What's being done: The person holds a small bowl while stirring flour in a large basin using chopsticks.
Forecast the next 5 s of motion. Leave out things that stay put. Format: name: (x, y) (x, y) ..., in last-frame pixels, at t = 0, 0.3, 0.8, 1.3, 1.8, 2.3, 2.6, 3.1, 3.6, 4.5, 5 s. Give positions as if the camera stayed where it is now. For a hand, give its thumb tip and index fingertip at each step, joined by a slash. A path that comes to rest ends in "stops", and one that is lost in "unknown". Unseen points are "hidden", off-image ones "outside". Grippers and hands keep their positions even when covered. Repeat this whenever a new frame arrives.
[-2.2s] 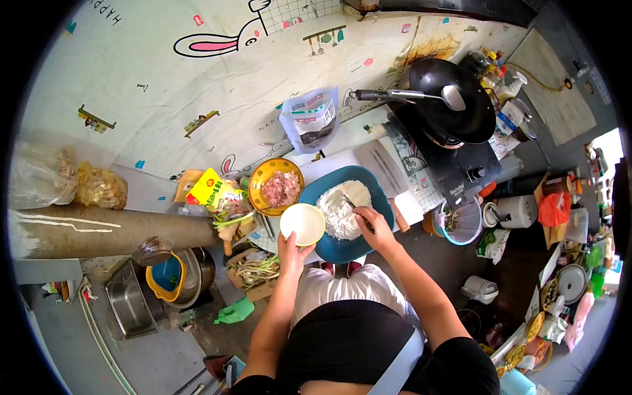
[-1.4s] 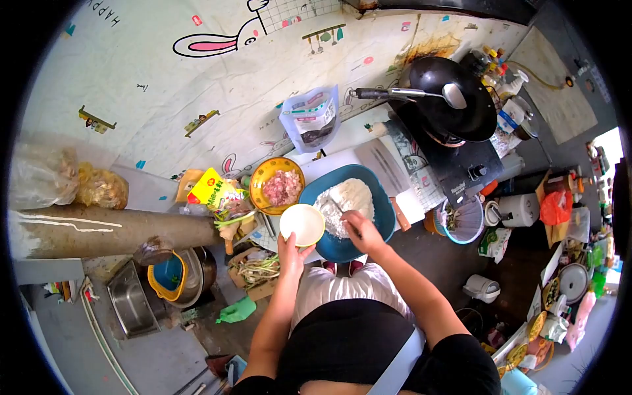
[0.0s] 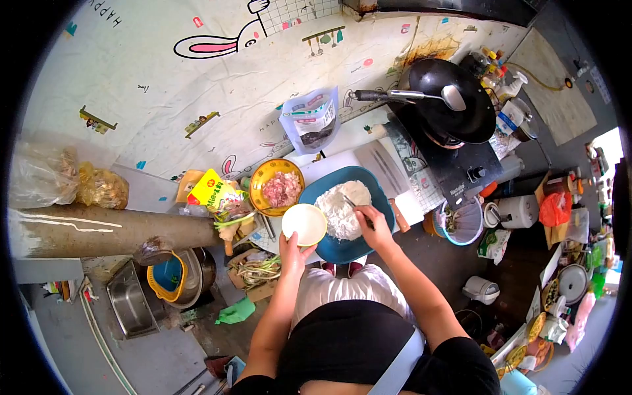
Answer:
small pale green bowl: (304, 225) (305, 225) (307, 222) (311, 217) (318, 209) (324, 204) (325, 200) (321, 199) (310, 216) (302, 224) (303, 222)
pair of dark chopsticks: (358, 211) (352, 219) (365, 209) (359, 212) (353, 216) (377, 215) (381, 216) (380, 209) (363, 211) (334, 226) (350, 220)
left hand: (294, 229)/(291, 224) (296, 229)/(292, 224) (297, 227)/(293, 221) (302, 221)/(299, 214) (309, 213)/(305, 208) (318, 207)/(306, 201) (322, 204)/(304, 197) (314, 203)/(302, 196) (298, 219)/(298, 214) (292, 229)/(289, 223) (294, 227)/(292, 223)
right hand: (358, 214)/(355, 210) (350, 223)/(348, 218) (361, 212)/(360, 208) (357, 215)/(355, 212) (354, 222)/(352, 216) (376, 219)/(374, 215) (379, 219)/(378, 215) (378, 215)/(377, 209) (363, 215)/(361, 211) (335, 231)/(333, 226) (348, 226)/(347, 219)

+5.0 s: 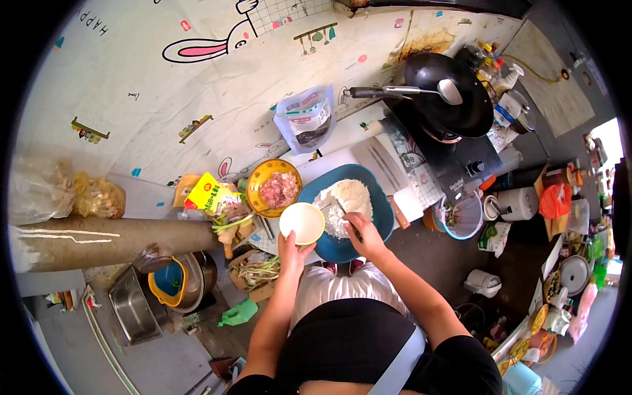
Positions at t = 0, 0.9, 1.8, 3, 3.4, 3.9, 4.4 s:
small pale green bowl: (301, 223) (303, 221) (305, 221) (311, 217) (317, 213) stops
pair of dark chopsticks: (349, 219) (349, 213) (346, 218) (350, 219) (368, 214) (371, 207) (350, 210)
left hand: (292, 228)/(290, 224) (293, 227)/(291, 222) (294, 227)/(292, 221) (301, 221)/(299, 215) (307, 216)/(304, 211) stops
right hand: (346, 226)/(345, 219) (348, 217)/(347, 214) (347, 222)/(344, 219) (352, 224)/(350, 220) (365, 217)/(364, 213) (371, 211)/(368, 207) (352, 213)/(350, 210)

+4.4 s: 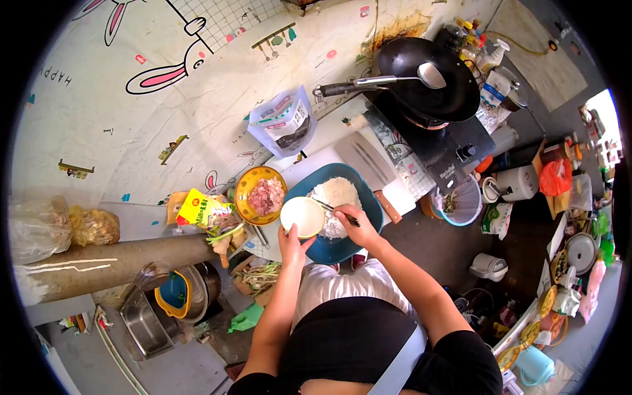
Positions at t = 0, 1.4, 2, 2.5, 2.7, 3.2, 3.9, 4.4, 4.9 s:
small pale green bowl: (302, 217) (308, 207) (313, 199) (303, 211) (300, 215) (298, 220) (293, 225) stops
pair of dark chopsticks: (335, 211) (360, 206) (370, 207) (358, 201) (361, 207) (359, 206) (348, 207) (343, 210) (351, 204)
left hand: (293, 221)/(290, 216) (303, 212)/(289, 207) (310, 206)/(291, 199) (294, 217)/(289, 210) (291, 221)/(288, 214) (288, 226)/(286, 219) (283, 231)/(281, 225) stops
right hand: (336, 214)/(334, 212) (359, 208)/(358, 206) (368, 209)/(368, 205) (355, 205)/(354, 202) (357, 207)/(357, 205) (355, 207)/(354, 205) (347, 209)/(345, 206) (343, 214)/(342, 212) (347, 208)/(346, 206)

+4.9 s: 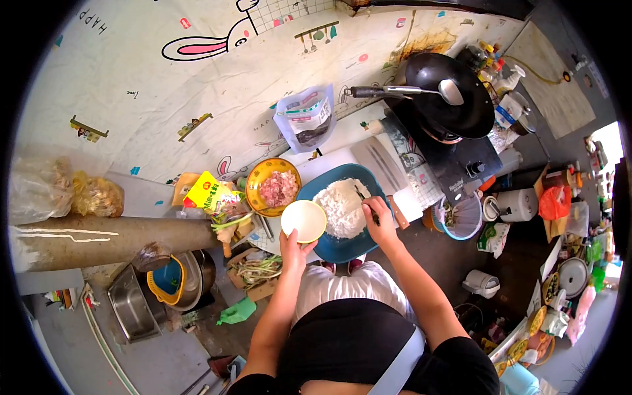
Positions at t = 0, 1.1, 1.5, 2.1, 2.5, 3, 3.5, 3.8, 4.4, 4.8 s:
small pale green bowl: (303, 221) (306, 222) (306, 223) (304, 224) (302, 226) (298, 227) (300, 224) (304, 219) (308, 209) (309, 206)
pair of dark chopsticks: (367, 204) (364, 213) (357, 215) (356, 209) (353, 207) (357, 205) (349, 206) (348, 212) (345, 222) (371, 207)
left hand: (294, 227)/(291, 221) (296, 227)/(293, 220) (296, 227)/(293, 221) (294, 230)/(290, 223) (293, 232)/(289, 225) (290, 235)/(286, 227) (291, 231)/(285, 226) (297, 225)/(287, 220) (302, 214)/(289, 210) (304, 212)/(288, 207)
right hand: (363, 207)/(362, 205) (363, 215)/(362, 214) (357, 217)/(356, 215) (356, 209)/(354, 207) (351, 210)/(350, 208) (352, 208)/(352, 206) (350, 213)/(349, 211) (344, 218)/(345, 215) (345, 226)/(345, 222) (370, 208)/(369, 207)

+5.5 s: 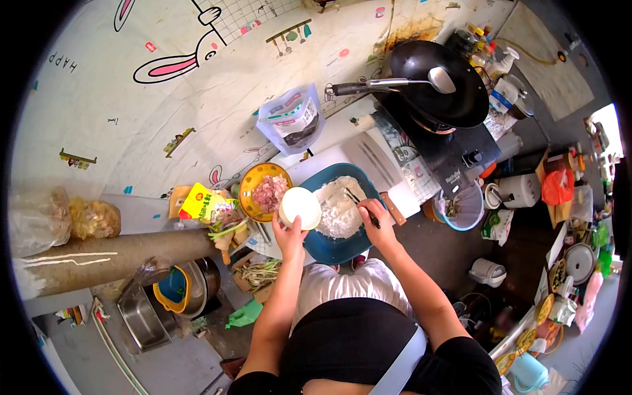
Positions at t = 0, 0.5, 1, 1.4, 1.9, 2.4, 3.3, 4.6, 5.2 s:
small pale green bowl: (299, 208) (294, 215) (293, 224) (289, 228) (286, 231) (287, 231) (289, 230) (308, 205) (307, 200)
pair of dark chopsticks: (361, 206) (347, 207) (335, 224) (339, 217) (346, 210) (346, 209) (333, 219) (365, 207) (363, 202)
left hand: (298, 215)/(277, 210) (286, 223)/(281, 217) (283, 231)/(280, 225) (280, 236)/(276, 230) (279, 239)/(274, 232) (279, 240)/(275, 233) (282, 238)/(277, 231) (305, 211)/(287, 205) (301, 206)/(287, 200)
right hand: (360, 209)/(360, 207) (347, 213)/(346, 209) (336, 230)/(335, 227) (336, 222)/(335, 220) (342, 214)/(341, 212) (344, 214)/(343, 211) (332, 222)/(331, 219) (362, 209)/(361, 206) (358, 206)/(358, 202)

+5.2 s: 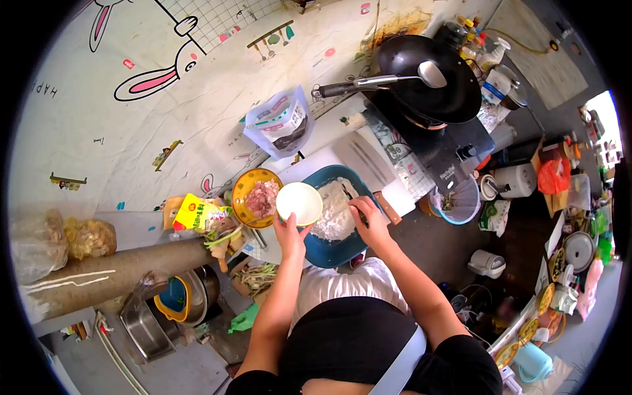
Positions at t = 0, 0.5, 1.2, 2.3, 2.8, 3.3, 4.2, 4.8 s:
small pale green bowl: (299, 204) (287, 219) (288, 226) (285, 229) (286, 228) (285, 230) (284, 230) (281, 234)
pair of dark chopsticks: (355, 204) (340, 211) (348, 205) (342, 213) (337, 216) (344, 208) (328, 219) (333, 214)
left hand: (294, 212)/(280, 205) (279, 228)/(274, 221) (279, 234)/(274, 226) (278, 238)/(272, 230) (279, 236)/(274, 229) (277, 239)/(272, 231) (277, 240)/(271, 233) (274, 243)/(269, 237)
right hand: (351, 209)/(351, 204) (336, 216)/(336, 212) (342, 205)/(343, 203) (338, 215)/(337, 212) (332, 218)/(333, 216) (341, 210)/(340, 207) (324, 225)/(324, 220) (330, 220)/(330, 217)

